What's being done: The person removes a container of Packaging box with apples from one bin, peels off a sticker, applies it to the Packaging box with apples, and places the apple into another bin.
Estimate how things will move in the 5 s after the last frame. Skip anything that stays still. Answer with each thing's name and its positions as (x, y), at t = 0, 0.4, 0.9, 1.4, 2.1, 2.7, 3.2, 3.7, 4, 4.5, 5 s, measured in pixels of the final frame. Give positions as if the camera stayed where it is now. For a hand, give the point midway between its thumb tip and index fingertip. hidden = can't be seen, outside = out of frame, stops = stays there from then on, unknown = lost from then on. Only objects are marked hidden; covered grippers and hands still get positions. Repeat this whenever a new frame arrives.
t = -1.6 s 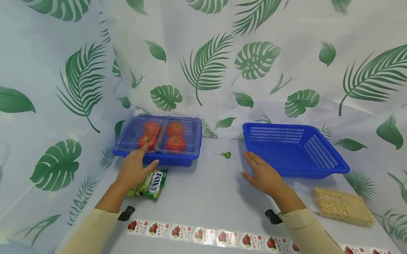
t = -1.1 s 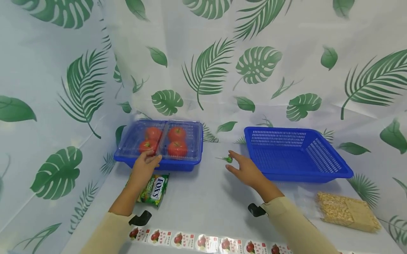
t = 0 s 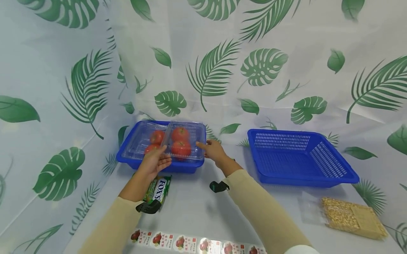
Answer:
clear plastic box with two apples: (184, 141) (185, 140) (187, 137) (188, 141) (195, 160) (199, 172) (205, 186) (217, 195) (221, 197) (225, 196) (229, 197)
left hand: (170, 147) (173, 147) (173, 142) (174, 145) (174, 155) (177, 162) (184, 168) (194, 177) (199, 175) (205, 177) (210, 176)
right hand: (209, 142) (206, 145) (209, 143) (210, 148) (238, 148) (241, 165) (248, 183) (261, 198) (263, 203) (266, 206) (270, 211)

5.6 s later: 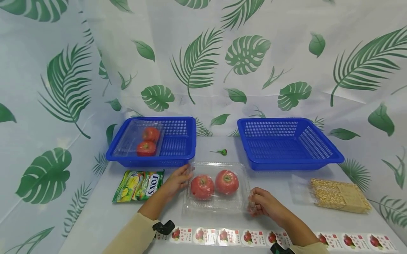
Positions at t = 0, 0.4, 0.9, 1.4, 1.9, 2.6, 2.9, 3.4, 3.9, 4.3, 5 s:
left hand: (198, 169) (196, 168) (196, 169) (196, 169) (177, 185) (147, 226) (146, 234) (150, 234) (145, 231) (134, 230) (149, 234)
right hand: (256, 197) (255, 195) (255, 194) (255, 193) (256, 185) (248, 181) stops

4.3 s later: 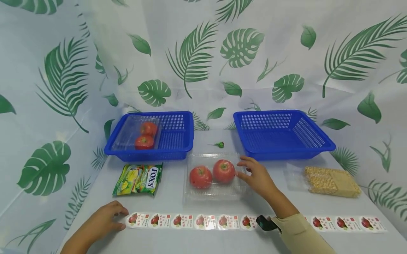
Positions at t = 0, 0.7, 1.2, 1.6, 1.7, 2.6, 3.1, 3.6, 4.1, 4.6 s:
white sticker with red apple picture: (137, 219) (137, 219) (140, 225) (154, 210) (159, 206) (202, 203) (208, 201) (214, 197) (215, 194) (212, 202)
left hand: (135, 221) (149, 224) (147, 227) (161, 212) (167, 207) (207, 201) (211, 197) (208, 195) (213, 199) (216, 203)
right hand: (243, 169) (243, 169) (243, 170) (242, 173) (242, 173) (222, 189) (218, 195) (225, 192) (224, 196) (217, 203)

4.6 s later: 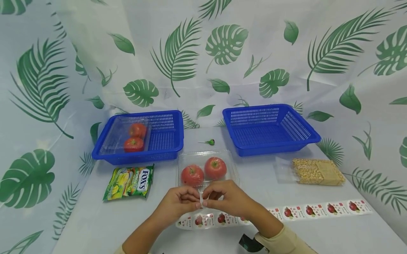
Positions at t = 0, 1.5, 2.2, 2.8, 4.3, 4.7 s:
white sticker with red apple picture: (202, 201) (205, 208) (204, 207) (202, 203) (209, 190) (209, 179)
left hand: (208, 201) (205, 197) (205, 196) (197, 196) (138, 211) (127, 220)
right hand: (209, 201) (211, 205) (210, 207) (210, 205) (217, 180) (216, 170)

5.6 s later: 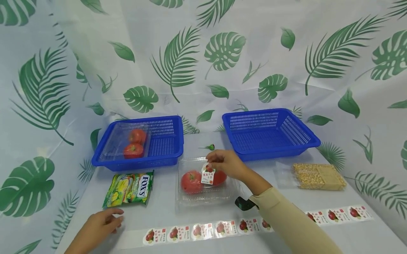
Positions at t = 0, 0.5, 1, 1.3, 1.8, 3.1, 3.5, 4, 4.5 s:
left hand: (134, 217) (176, 195) (186, 188) (183, 177) (206, 182) (211, 189) (211, 189) (212, 187) (213, 179)
right hand: (214, 163) (213, 161) (213, 162) (212, 162) (211, 161) (209, 163) (209, 164) (212, 167) (216, 174)

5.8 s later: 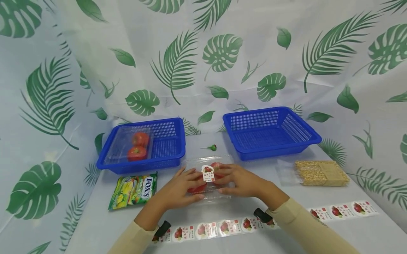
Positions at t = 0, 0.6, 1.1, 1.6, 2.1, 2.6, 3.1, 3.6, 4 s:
clear plastic box with two apples: (208, 179) (208, 179) (208, 179) (208, 180) (208, 180) (210, 180) (214, 182) (213, 189) (211, 181)
white sticker with red apple picture: (208, 173) (208, 173) (208, 173) (208, 174) (209, 174) (210, 174) (213, 175) (212, 183) (208, 171)
left hand: (212, 189) (196, 183) (189, 179) (189, 178) (191, 182) (191, 183) (190, 181) (193, 188) (193, 185)
right hand: (223, 187) (232, 180) (237, 172) (243, 172) (243, 179) (245, 179) (250, 173) (246, 170) (244, 165)

